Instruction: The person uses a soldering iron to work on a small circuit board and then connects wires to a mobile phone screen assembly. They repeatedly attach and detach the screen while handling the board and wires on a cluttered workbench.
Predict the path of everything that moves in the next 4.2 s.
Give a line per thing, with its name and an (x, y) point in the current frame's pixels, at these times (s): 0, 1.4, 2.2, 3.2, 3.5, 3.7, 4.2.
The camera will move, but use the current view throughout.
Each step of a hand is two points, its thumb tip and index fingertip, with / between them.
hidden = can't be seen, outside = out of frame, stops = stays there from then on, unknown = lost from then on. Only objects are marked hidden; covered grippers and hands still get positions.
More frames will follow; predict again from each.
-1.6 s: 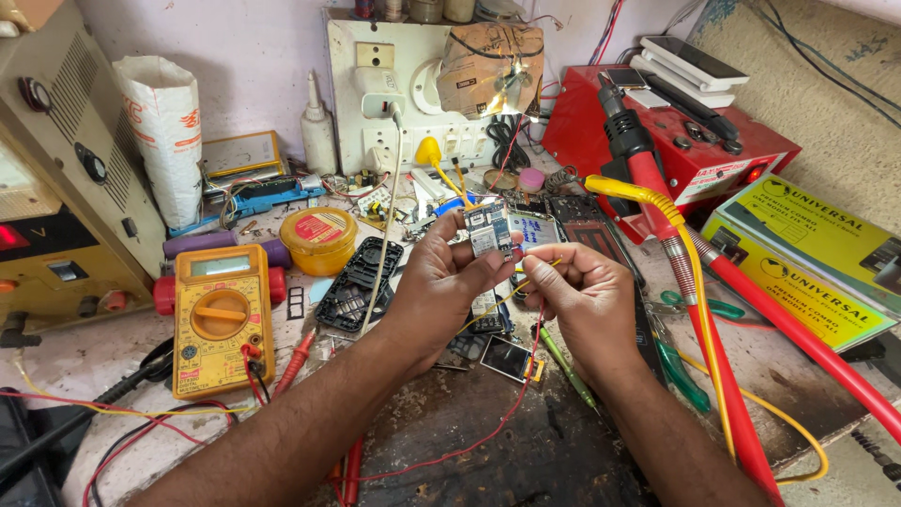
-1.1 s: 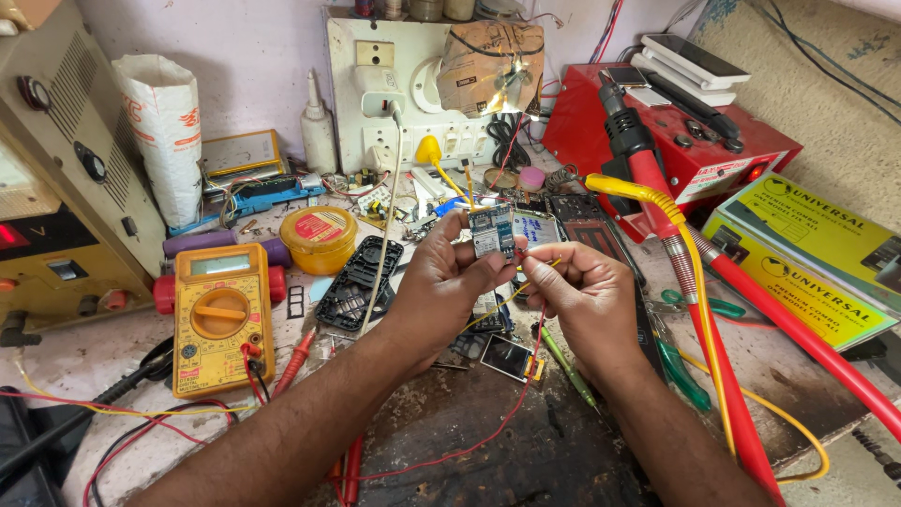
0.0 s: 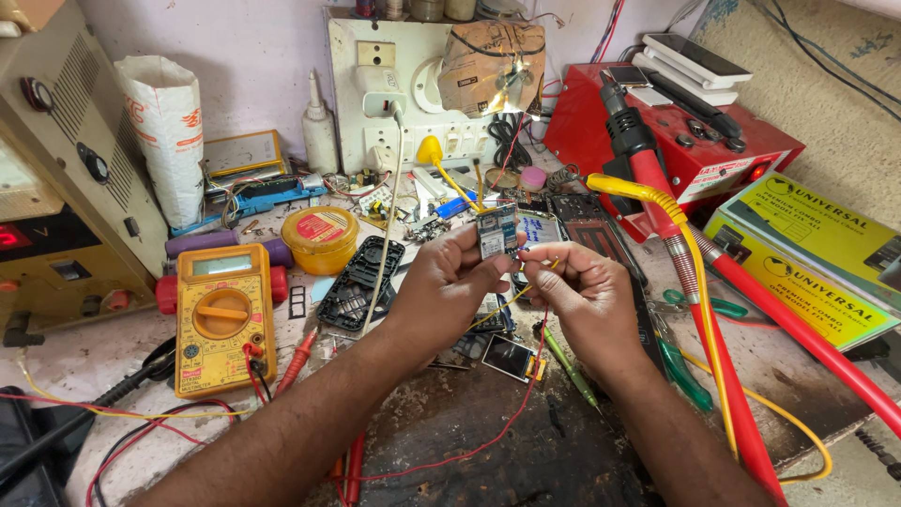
phone circuit board with screen: (497, 234) (467, 222) (459, 225) (472, 240) stops
thin yellow wire: (493, 313) (468, 305) (454, 344) (451, 351) stops
left hand: (509, 262)/(520, 243) (502, 270)/(505, 228) (495, 274)/(498, 227) (505, 294)/(507, 252) (504, 294)/(507, 251) (506, 297)/(510, 245) (502, 291)/(509, 259)
right hand: (533, 270)/(524, 257) (535, 265)/(537, 259) (527, 280)/(512, 262) (519, 286)/(518, 281) (518, 287)/(516, 282) (518, 285)/(516, 280) (514, 280)/(515, 279)

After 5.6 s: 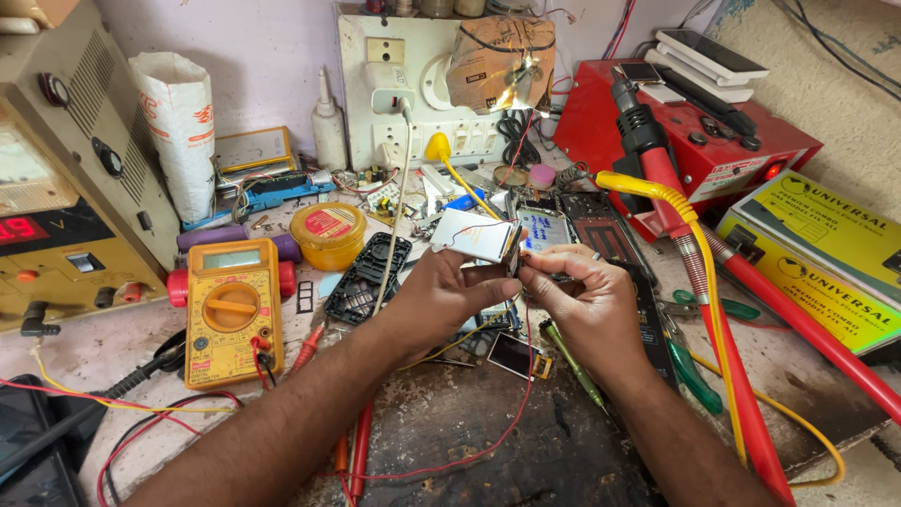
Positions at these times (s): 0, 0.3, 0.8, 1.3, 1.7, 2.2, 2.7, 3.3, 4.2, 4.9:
phone circuit board with screen: (484, 239) (483, 237) (484, 236) (487, 238) (487, 239) (484, 236) (486, 241) (510, 256) (498, 252) (503, 251)
thin red wire: (521, 408) (513, 409) (525, 412) (524, 412) (517, 413) (519, 414) (516, 414) (523, 418) (530, 418) (533, 422)
thin yellow wire: (450, 346) (450, 337) (459, 329) (452, 338) (446, 345) (444, 342) (444, 342) (434, 366) (452, 357) (459, 358)
left hand: (515, 291)/(523, 257) (515, 291)/(523, 258) (513, 292)/(517, 253) (515, 301)/(519, 272) (517, 304)/(517, 272) (510, 298)/(514, 261) (513, 304)/(518, 271) (528, 311)/(522, 278) (528, 303)/(522, 273) (536, 291)/(526, 259)

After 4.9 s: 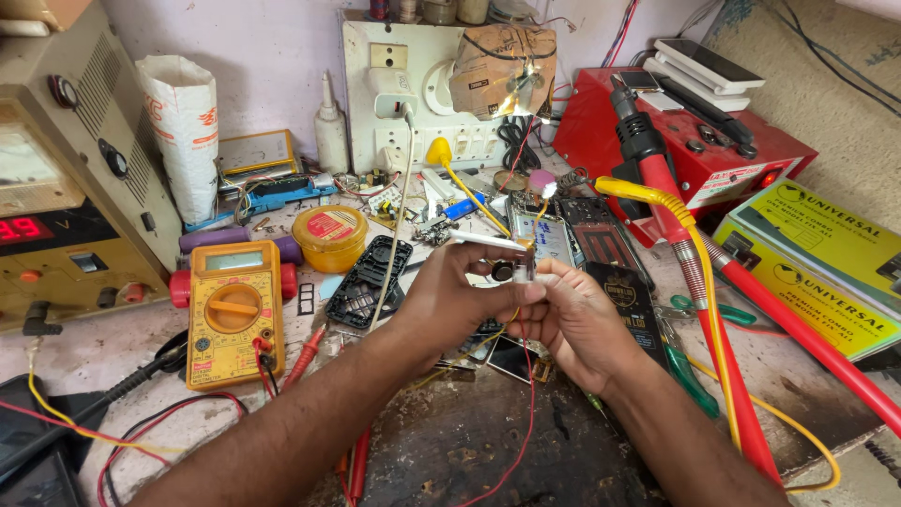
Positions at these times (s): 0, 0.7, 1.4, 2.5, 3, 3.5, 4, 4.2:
phone circuit board with screen: (503, 253) (505, 262) (517, 266) (511, 264) (512, 264) (520, 254) stops
thin red wire: (531, 422) (556, 430) (560, 433) stops
thin yellow wire: (458, 359) (458, 413) stops
left hand: (535, 293)/(525, 261) (534, 287)/(522, 233) (535, 284)/(536, 274) (532, 283)/(529, 263) (535, 282)/(525, 251) (539, 276)/(540, 249) (541, 283)/(541, 258) (542, 282)/(540, 256)
right hand: (535, 271)/(525, 280) (541, 284)/(514, 296) (552, 282)/(521, 300) stops

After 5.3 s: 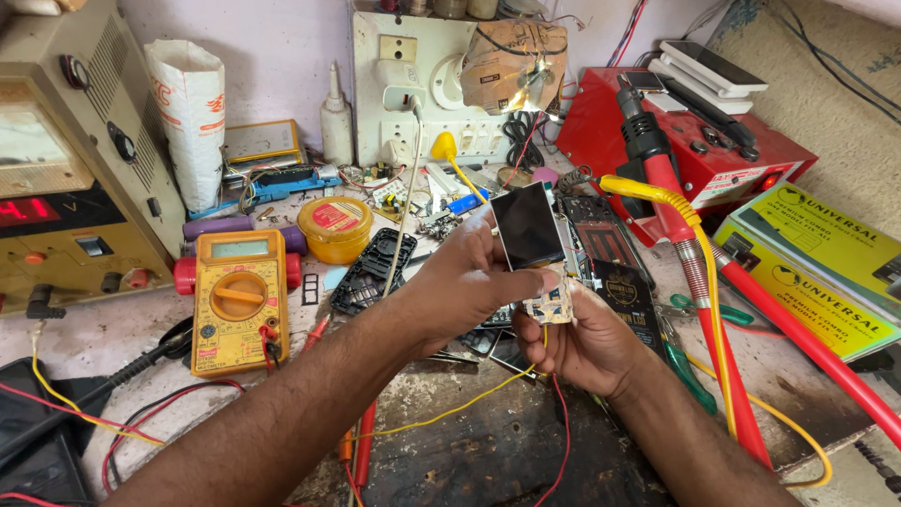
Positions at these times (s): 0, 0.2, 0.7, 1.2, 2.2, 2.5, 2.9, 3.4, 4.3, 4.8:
left hand: (551, 285)/(549, 241) (552, 289)/(549, 242) (554, 288)/(550, 238) (552, 270)/(543, 224) (558, 265)/(537, 229) (558, 263)/(538, 228) (557, 271)/(547, 221) (560, 270)/(545, 224) (557, 279)/(544, 216) (552, 282)/(536, 213)

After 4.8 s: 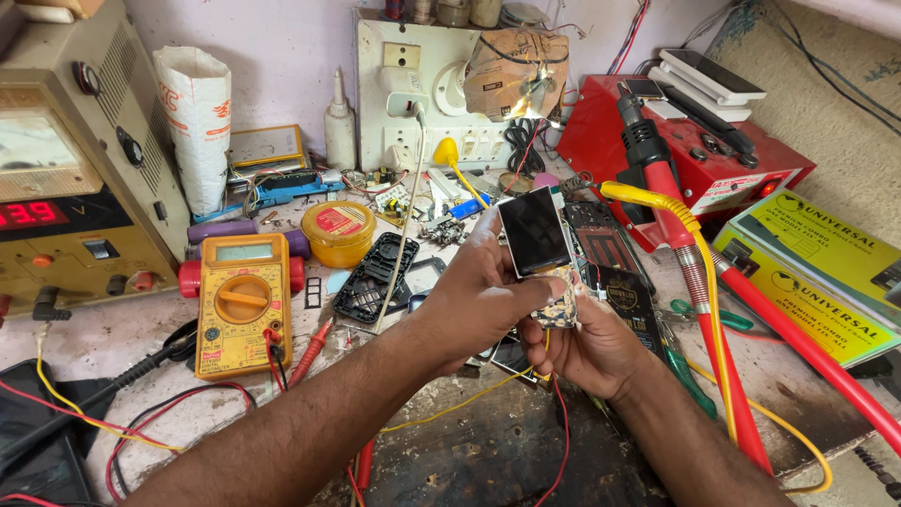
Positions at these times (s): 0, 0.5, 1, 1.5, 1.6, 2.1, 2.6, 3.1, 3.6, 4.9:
left hand: (555, 288)/(539, 219) (555, 288)/(539, 221) (557, 289)/(541, 223) (555, 289)/(543, 225) (556, 289)/(544, 227) (558, 290)/(542, 230) (559, 289)/(544, 233) (561, 288)/(543, 232) (559, 272)/(559, 236) (561, 278)/(561, 232)

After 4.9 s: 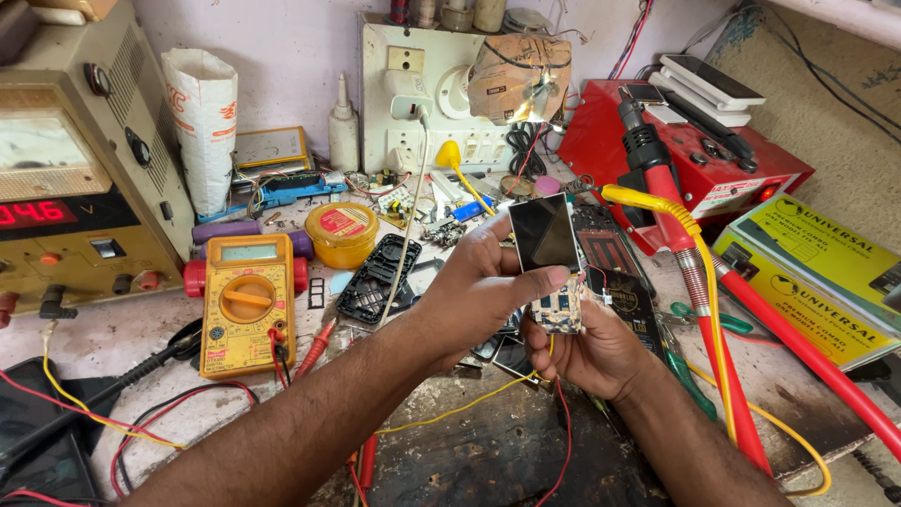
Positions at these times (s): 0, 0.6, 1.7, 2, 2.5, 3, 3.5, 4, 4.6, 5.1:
phone circuit board with screen: (548, 261) (548, 261) (549, 261) (549, 257) (547, 258) (546, 258) (506, 256) (488, 236) (486, 231) (464, 219)
thin red wire: (570, 431) (570, 430) (570, 429) (570, 429) (569, 429) (569, 429) (536, 428) (518, 420) (516, 431) (502, 446)
thin yellow wire: (467, 407) (467, 406) (467, 407) (468, 399) (468, 404) (467, 407) (458, 365) (447, 359) (432, 353) (450, 428)
left hand: (563, 279)/(563, 235) (561, 279)/(560, 237) (563, 282)/(562, 237) (554, 257)/(527, 215) (555, 270)/(564, 253) (556, 269)/(562, 252) (526, 249)/(514, 223) (498, 258)/(497, 209) (505, 265)/(494, 195) (487, 243)/(476, 189)
right hand: (569, 293)/(539, 312) (569, 294)/(539, 314) (567, 294)/(540, 316) (567, 286)/(538, 301) (561, 291)/(541, 309) (560, 292)/(540, 313) (535, 278)/(526, 277) (527, 288)/(521, 275) (511, 298)/(511, 299) (500, 344)/(498, 339)

